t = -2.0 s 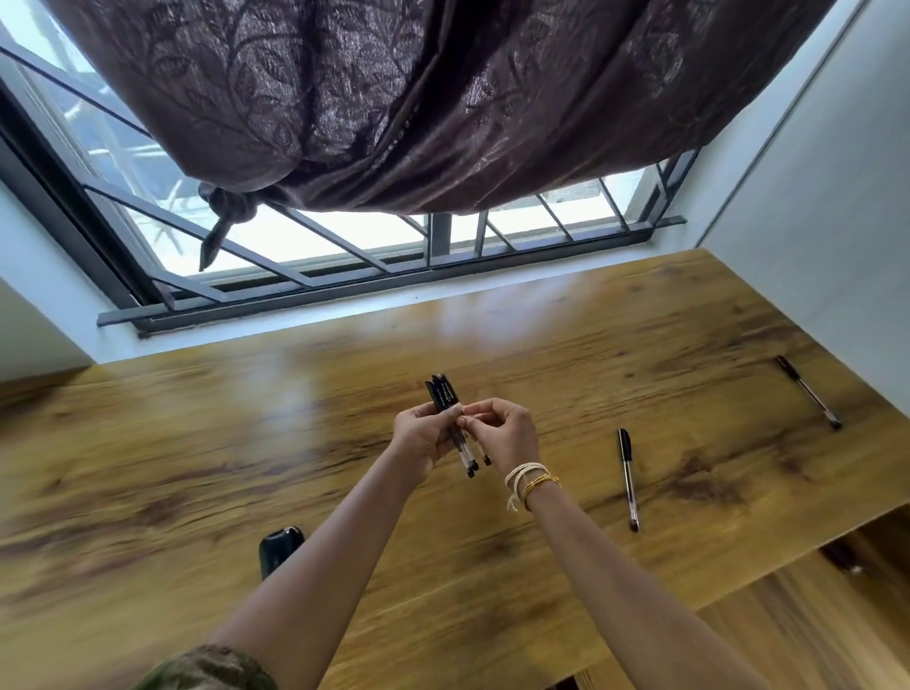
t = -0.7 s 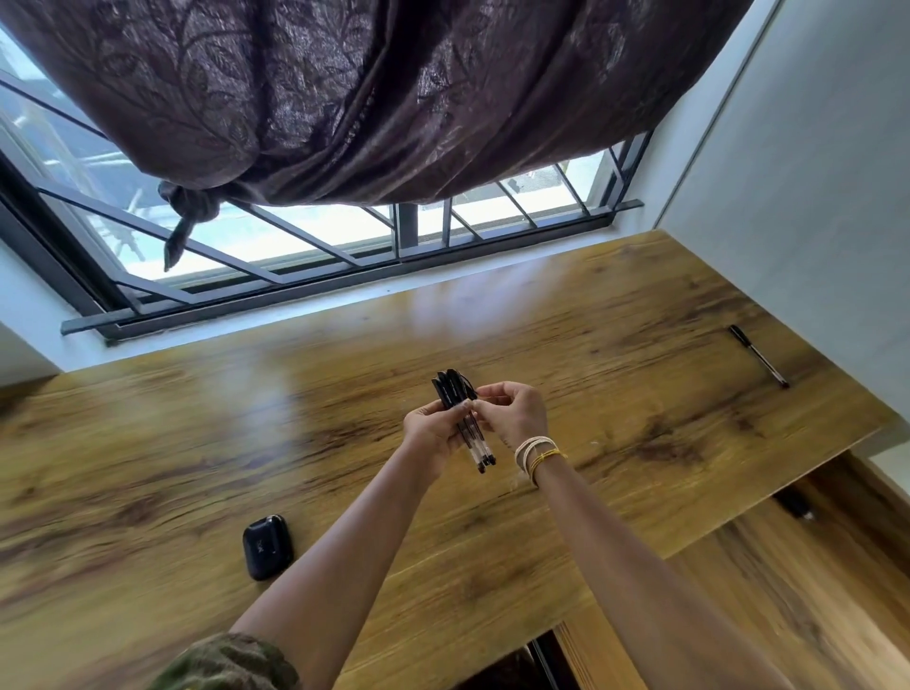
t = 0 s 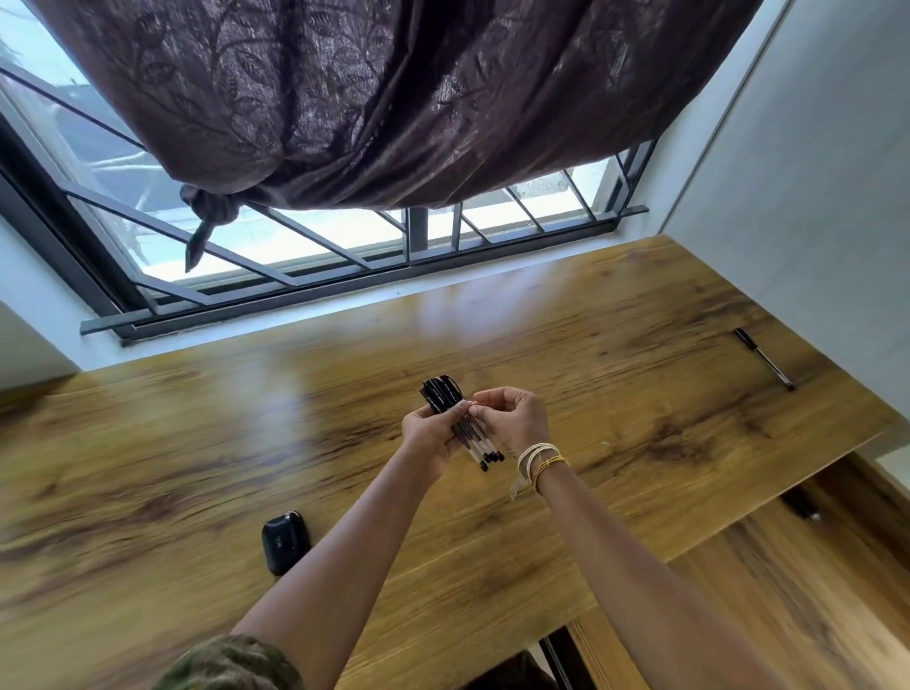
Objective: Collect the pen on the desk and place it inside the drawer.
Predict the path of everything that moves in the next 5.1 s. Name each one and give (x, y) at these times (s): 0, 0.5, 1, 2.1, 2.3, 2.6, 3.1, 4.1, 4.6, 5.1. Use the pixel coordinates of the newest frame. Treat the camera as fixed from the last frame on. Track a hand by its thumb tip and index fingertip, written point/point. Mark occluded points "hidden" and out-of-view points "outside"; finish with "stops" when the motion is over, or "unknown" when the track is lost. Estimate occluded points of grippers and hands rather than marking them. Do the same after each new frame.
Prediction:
bunch of black pens: (464, 423) (445, 423) (499, 395) (559, 382) (553, 386) (568, 388) (548, 402) (523, 456) (543, 471) (527, 457)
black-capped pen: (764, 359) (764, 359) (764, 359) (773, 351) (759, 348) (700, 353) (577, 394) hidden hidden hidden
left hand: (469, 408)/(462, 408) (454, 409)/(447, 408) (508, 385)/(498, 383) (566, 370)/(555, 370) (561, 375)/(550, 375) (575, 376)/(564, 376) (550, 393)/(547, 391) (552, 450)/(546, 432) (565, 471)/(565, 465) (556, 474)/(551, 460)
right hand: (469, 412)/(475, 403) (503, 410)/(494, 401) (569, 384)/(555, 378) (736, 360)/(750, 345) (740, 355)/(753, 347) (693, 363)/(692, 357) (559, 395)/(556, 384) (503, 498)/(499, 502) (521, 509)/(518, 497) (512, 485)/(513, 456)

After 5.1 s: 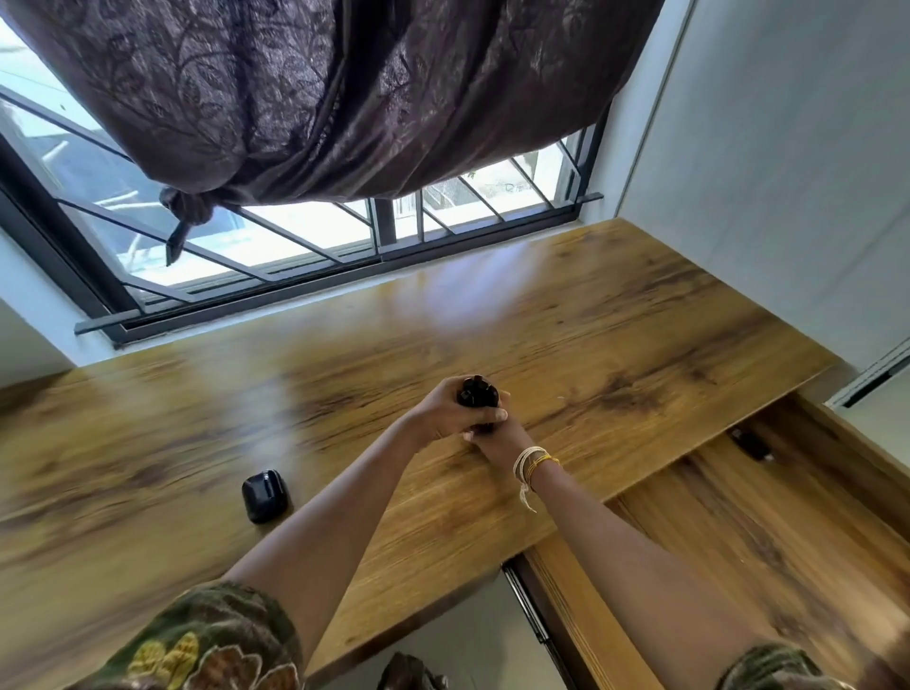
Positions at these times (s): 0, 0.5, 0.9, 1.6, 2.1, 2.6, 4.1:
bunch of black pens: (479, 404) (481, 412) (506, 473) (618, 584) (621, 592) (599, 596) (581, 587)
left hand: (503, 414)/(500, 404) (503, 392)/(507, 391) (530, 444)/(532, 449) (606, 511)/(629, 526) (616, 546)/(616, 544) (568, 607)/(550, 577) (584, 630)/(536, 561)
right hand: (469, 431)/(468, 406) (466, 443)/(455, 433) (498, 502)/(479, 488) (640, 647)/(610, 615) (648, 652)/(628, 646) (616, 635)/(615, 639) (628, 654)/(624, 584)

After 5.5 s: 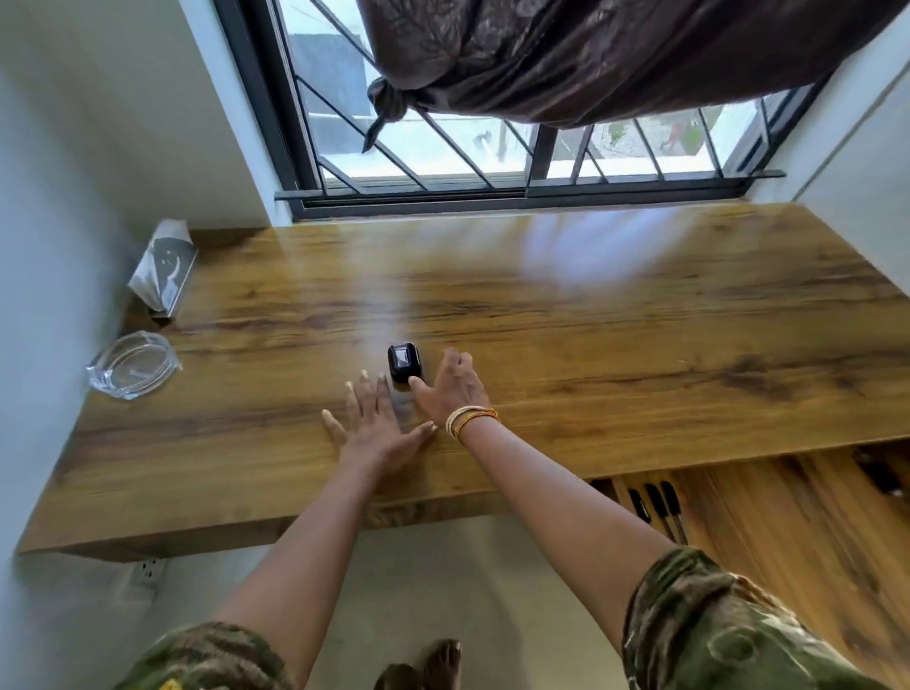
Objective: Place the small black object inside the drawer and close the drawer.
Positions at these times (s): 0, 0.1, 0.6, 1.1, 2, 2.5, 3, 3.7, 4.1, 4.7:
small black case: (404, 361) (404, 361) (443, 360) (646, 397) outside outside outside stops
wooden drawer: (789, 569) (789, 569) (789, 569) (789, 569) (789, 569) (789, 569) (789, 569) (789, 569) (789, 569) (827, 588)
left hand: (434, 420)/(377, 374) (437, 418)/(378, 373) (436, 416)/(380, 371) (622, 455)/(607, 401) (774, 548)/(769, 441) (757, 550)/(764, 442) (743, 545)/(765, 443) (853, 595)/(808, 520) outside outside
right hand: (413, 379)/(443, 358) (399, 369)/(426, 339) (421, 371)/(438, 352) (664, 395)/(664, 386) outside outside outside (888, 656)/(886, 644) outside outside

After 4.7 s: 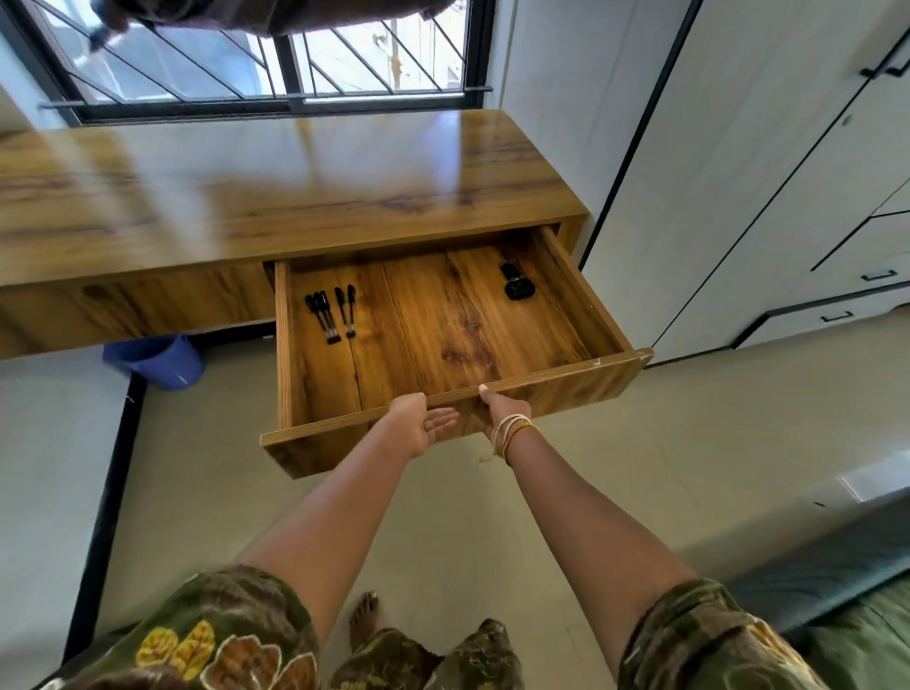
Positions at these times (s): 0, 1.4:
wooden drawer: (441, 330) (418, 263)
left hand: (419, 402)/(438, 415) (394, 245)/(395, 257)
right hand: (474, 389)/(488, 403) (427, 243)/(440, 268)

